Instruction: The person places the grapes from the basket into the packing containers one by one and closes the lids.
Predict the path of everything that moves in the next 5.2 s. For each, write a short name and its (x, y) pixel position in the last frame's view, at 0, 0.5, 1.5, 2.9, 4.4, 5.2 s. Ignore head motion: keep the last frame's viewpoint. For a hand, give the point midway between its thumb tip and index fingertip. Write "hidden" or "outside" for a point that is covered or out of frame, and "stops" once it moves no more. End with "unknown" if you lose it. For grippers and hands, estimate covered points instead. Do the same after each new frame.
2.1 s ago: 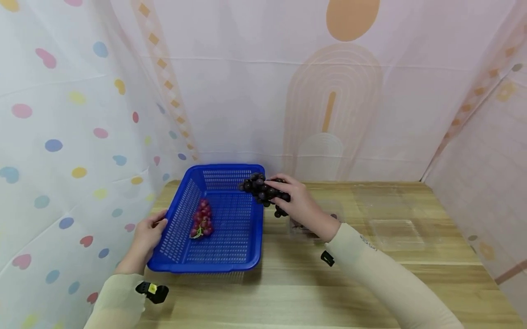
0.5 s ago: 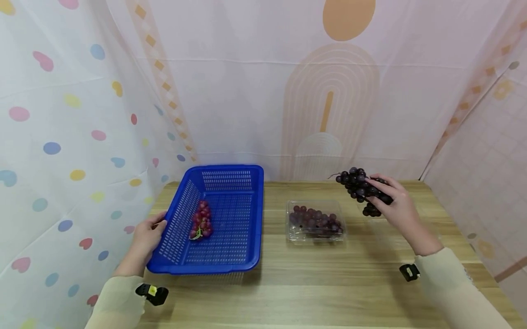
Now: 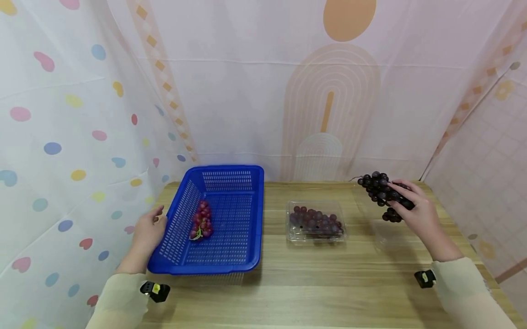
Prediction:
bunch of black grapes: (385, 193) (398, 198) (402, 215) (392, 226) (387, 229) (385, 230)
left hand: (155, 209) (204, 190) (328, 222) (365, 246) (359, 251) (358, 251)
right hand: (375, 193) (387, 197) (391, 213) (382, 224) stops

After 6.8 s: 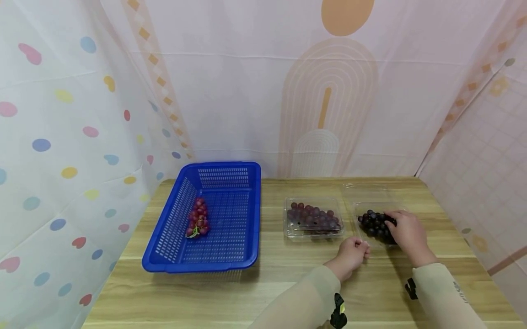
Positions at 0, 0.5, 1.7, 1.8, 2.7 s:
left hand: (354, 243) (354, 242) (357, 260) (354, 256) (253, 198)
right hand: (371, 216) (371, 215) (365, 210) (364, 210) (328, 209)

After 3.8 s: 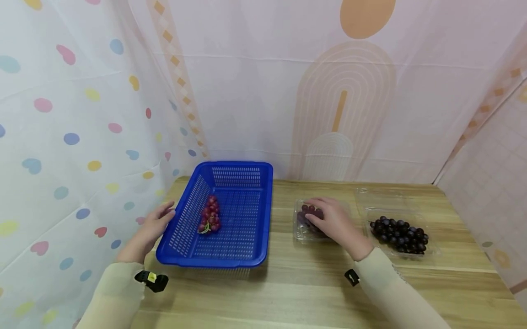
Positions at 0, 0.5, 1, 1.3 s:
right hand: (292, 207) (273, 202) (248, 191) (228, 183)

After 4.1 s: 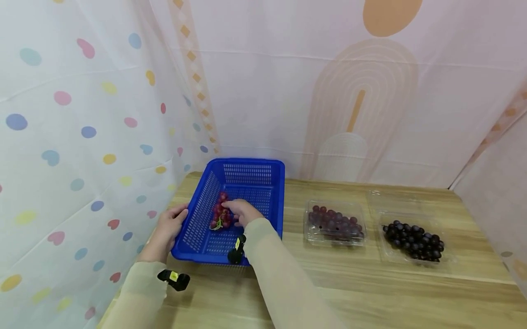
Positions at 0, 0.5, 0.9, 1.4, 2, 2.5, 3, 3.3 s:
bunch of red grapes: (221, 213) (222, 213) (221, 213) (218, 215) (227, 217) (230, 217) (232, 218) (235, 214)
right hand: (215, 203) (210, 209) (207, 212) (205, 213) (219, 211) (223, 213) (223, 217) (223, 209)

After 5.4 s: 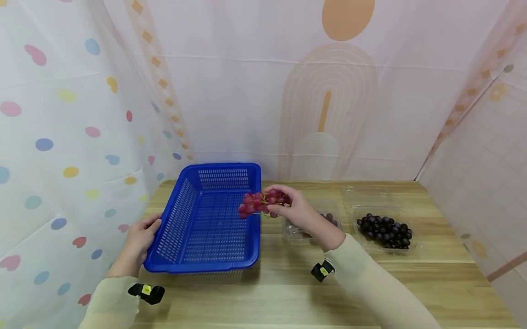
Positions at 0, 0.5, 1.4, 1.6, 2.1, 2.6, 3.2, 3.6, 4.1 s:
bunch of red grapes: (263, 203) (300, 195) (375, 199) (384, 204) (386, 213) (385, 213) (382, 214) (381, 215) (380, 219)
left hand: (152, 215) (152, 214) (150, 213) (147, 207) (202, 191) (290, 212) (341, 232) (348, 236) (352, 248)
right hand: (255, 198) (293, 190) (372, 197) (380, 201) (382, 209) (380, 209) (377, 211) (375, 211) (375, 215)

